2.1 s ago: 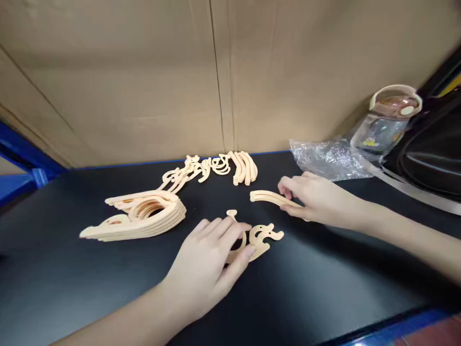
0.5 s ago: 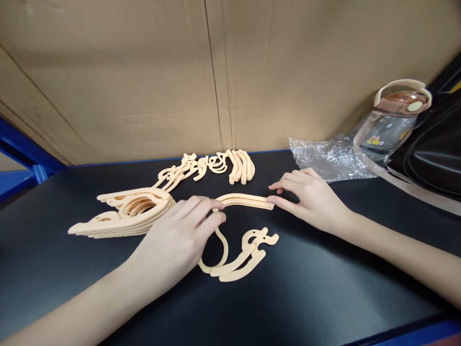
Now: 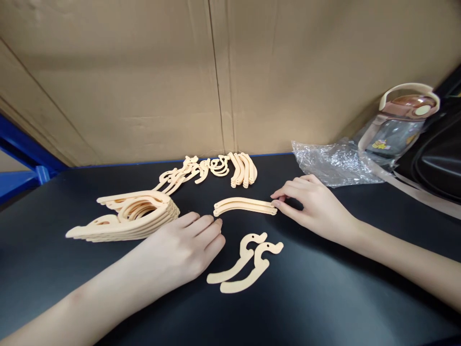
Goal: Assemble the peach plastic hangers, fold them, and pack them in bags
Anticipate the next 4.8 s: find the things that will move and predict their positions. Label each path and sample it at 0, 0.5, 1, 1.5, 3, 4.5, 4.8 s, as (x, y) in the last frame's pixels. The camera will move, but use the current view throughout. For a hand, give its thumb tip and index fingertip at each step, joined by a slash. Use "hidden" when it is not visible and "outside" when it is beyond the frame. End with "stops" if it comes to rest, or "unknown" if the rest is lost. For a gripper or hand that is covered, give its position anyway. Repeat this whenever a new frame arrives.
peach plastic hanger hook: (223, 262) (222, 265) (255, 231) (284, 200) (281, 202) (264, 208) (264, 209)
peach curved hanger arm: (245, 207) (244, 207) (244, 205) (244, 205) (218, 252) (218, 240) (218, 239)
left hand: (206, 237)/(218, 240) (205, 230)/(219, 239) (219, 238)/(226, 253) (227, 234)/(231, 219) (221, 205)/(226, 223) (248, 253)/(253, 241) (248, 255)/(251, 245)
right hand: (275, 201)/(274, 202) (275, 204)/(273, 206) (266, 238)/(256, 225) (283, 193)/(284, 216) (273, 207)/(264, 204) (262, 222)/(251, 199) (260, 229)/(251, 206)

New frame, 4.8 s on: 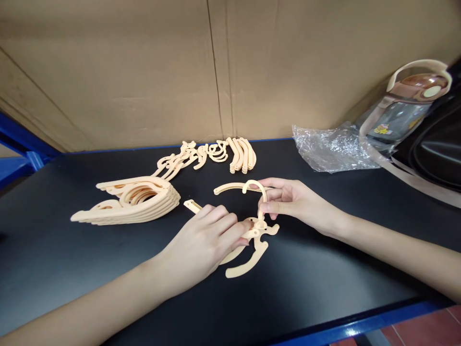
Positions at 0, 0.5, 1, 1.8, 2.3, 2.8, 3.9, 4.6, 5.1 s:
peach plastic hanger hook: (262, 194) (262, 196) (261, 193) (262, 197) (262, 193) (263, 194) (230, 173) (216, 178) (227, 177)
peach curved hanger arm: (218, 222) (218, 223) (220, 223) (217, 222) (216, 221) (215, 221) (210, 218) (187, 236) (193, 237)
peach curved hanger arm: (238, 185) (238, 185) (238, 185) (238, 185) (238, 185) (238, 185) (247, 187) (256, 198) (254, 203)
left hand: (247, 235)/(249, 227) (248, 239)/(246, 233) (247, 236)/(250, 228) (244, 232)/(250, 221) (243, 237)/(254, 224) (239, 234)/(255, 223) (228, 209)/(224, 200) (223, 206)/(228, 200) (228, 216)/(239, 203)
right hand: (258, 212)/(249, 191) (258, 212)/(247, 191) (259, 210)/(247, 185) (257, 211)/(249, 188) (259, 208)/(251, 187) (257, 209)/(255, 190) (268, 193)/(262, 192) (279, 177)/(276, 189) (275, 176)/(273, 189)

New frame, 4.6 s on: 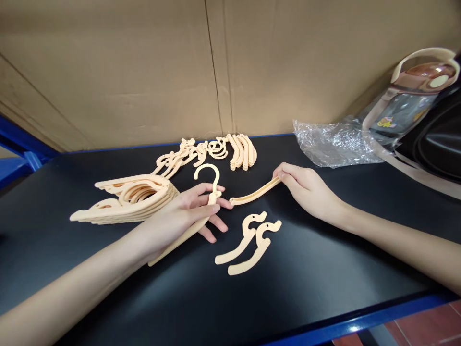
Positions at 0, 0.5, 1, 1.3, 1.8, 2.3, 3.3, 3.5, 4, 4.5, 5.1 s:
peach plastic hanger hook: (216, 175) (227, 174) (229, 185) (232, 189) (233, 188) (234, 188) (242, 187) (243, 186) (241, 181) (242, 179) (251, 173)
peach curved hanger arm: (187, 234) (194, 235) (193, 241) (194, 243) (197, 244) (203, 244) (209, 241) (209, 239) (213, 228) (200, 237) (253, 216)
peach curved hanger arm: (256, 194) (255, 200) (256, 201) (256, 203) (257, 204) (259, 211) (259, 223) (259, 223) (261, 213) (253, 184) (261, 168)
left hand: (223, 203)/(228, 197) (229, 213)/(239, 200) (231, 206)/(242, 207) (231, 211)/(243, 209) (236, 216)/(246, 212) (239, 219)/(244, 220) (239, 222)/(248, 217) (238, 222)/(247, 215) (237, 217)/(237, 236) (235, 224)/(231, 246) (236, 225)/(246, 207)
right hand: (280, 173)/(277, 185) (276, 172)/(274, 185) (278, 173)/(270, 181) (279, 175)/(270, 181) (278, 176)/(269, 182) (271, 185)/(270, 194) (259, 234)/(278, 220) (257, 230)/(276, 219) (256, 223)/(270, 209) (255, 211)/(247, 194) (262, 219)/(265, 188)

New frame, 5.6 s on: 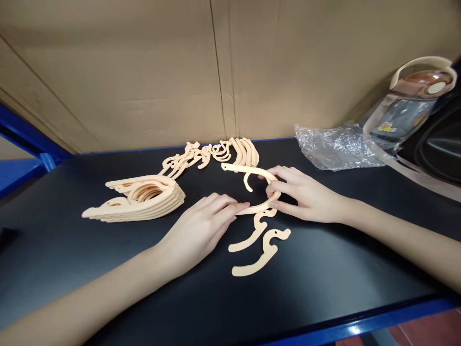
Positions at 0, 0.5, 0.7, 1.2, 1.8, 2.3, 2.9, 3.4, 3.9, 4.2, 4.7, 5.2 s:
peach plastic hanger hook: (247, 181) (250, 190) (250, 193) (251, 196) (260, 196) (259, 194) (257, 196) (255, 197) (256, 201) stops
peach curved hanger arm: (254, 209) (257, 211) (252, 212) (252, 209) (259, 205) (254, 202) (260, 208) (259, 215) (261, 217) (261, 219) (261, 219) (264, 225)
peach curved hanger arm: (251, 170) (254, 180) (252, 185) (252, 187) (258, 190) (257, 188) (258, 189) (253, 192) (254, 196) (255, 198) (253, 197) (250, 196)
peach notched hanger end piece: (256, 233) (256, 233) (260, 231) (254, 227) (248, 218) (259, 231) (223, 199) (228, 214) (227, 216) (228, 218) (228, 226) (203, 205)
left hand: (233, 215)/(248, 206) (237, 222)/(250, 215) (255, 257)/(267, 249) (239, 242)/(251, 245) (226, 220)/(239, 216) (243, 236)/(248, 235) (225, 201)/(217, 217) (243, 222)/(223, 225) (243, 221)/(219, 228) (244, 225)/(219, 228) (241, 225)/(223, 225) (231, 233)/(230, 234)
right hand: (271, 204)/(272, 201) (278, 202)/(278, 206) (279, 203)/(279, 208) (274, 212)/(273, 212) (268, 220)/(275, 223) (263, 233)/(266, 239) (264, 219)/(253, 209) (268, 222)/(256, 218) (268, 229)/(257, 219) (269, 233)/(258, 222) (268, 231)/(259, 223) (270, 237)/(256, 213)

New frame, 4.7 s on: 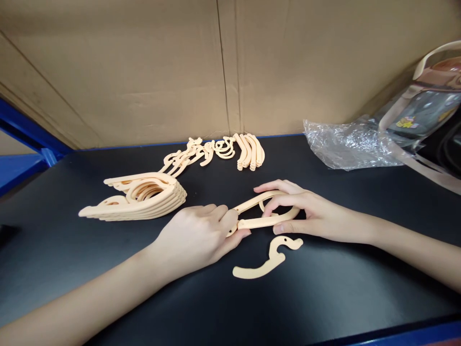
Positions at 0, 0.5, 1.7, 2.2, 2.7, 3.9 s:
peach plastic hanger hook: (261, 205) (261, 204) (260, 200) (253, 197) (251, 200) (245, 198)
peach curved hanger arm: (267, 222) (271, 228) (274, 232) (270, 231) (260, 232) (232, 213)
peach curved hanger arm: (259, 198) (256, 196) (257, 194) (255, 189) (252, 191) (256, 202)
peach notched hanger end piece: (231, 229) (206, 206) (251, 217) (259, 223) (252, 224) (237, 193)
left hand: (246, 228)/(227, 227) (235, 237)/(234, 237) (241, 230)/(257, 230) (242, 246)/(261, 234) (248, 242)/(249, 239) (225, 201)/(231, 199)
right hand: (275, 236)/(265, 226) (277, 242)/(262, 215) (279, 245)/(259, 199) (277, 241)/(279, 221) (276, 245)/(276, 226) (276, 222)/(266, 219)

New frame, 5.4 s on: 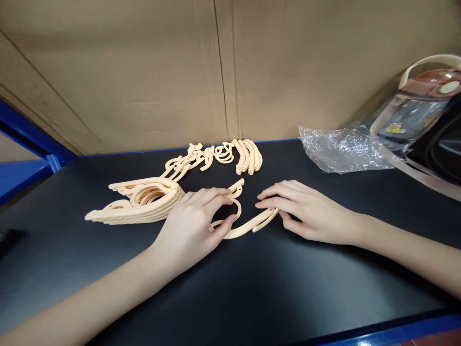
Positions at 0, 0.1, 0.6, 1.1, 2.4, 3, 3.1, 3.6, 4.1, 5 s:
peach curved hanger arm: (227, 192) (227, 192) (228, 192) (229, 191) (215, 198) (218, 198) (218, 198) (219, 199) (225, 201) (222, 198)
peach curved hanger arm: (246, 227) (247, 226) (249, 227) (248, 225) (236, 234) (240, 236) (240, 236) (243, 236) (250, 243) (250, 239)
peach notched hanger end piece: (236, 193) (236, 193) (236, 193) (237, 192) (231, 199) (233, 199) (232, 198) (235, 202) (242, 205) (237, 199)
peach notched hanger end piece: (268, 219) (275, 221) (279, 216) (278, 215) (276, 207) (274, 223) (275, 225) (269, 231) (268, 240) (269, 236)
left hand: (233, 214)/(234, 206) (233, 214)/(234, 207) (230, 214)/(234, 207) (221, 211)/(235, 206) (244, 235)/(242, 235) (253, 244)/(237, 241) (252, 244)/(237, 241) (252, 240)/(240, 246) (254, 249)/(241, 253) (255, 247)/(242, 252)
right hand: (282, 214)/(256, 209) (281, 210)/(258, 205) (284, 196)/(266, 196) (276, 205)/(280, 210) (276, 214)/(274, 215) (275, 228)/(285, 239) (274, 229)/(283, 242) (273, 234)/(278, 246) (274, 242)/(278, 249) (275, 240)/(280, 245)

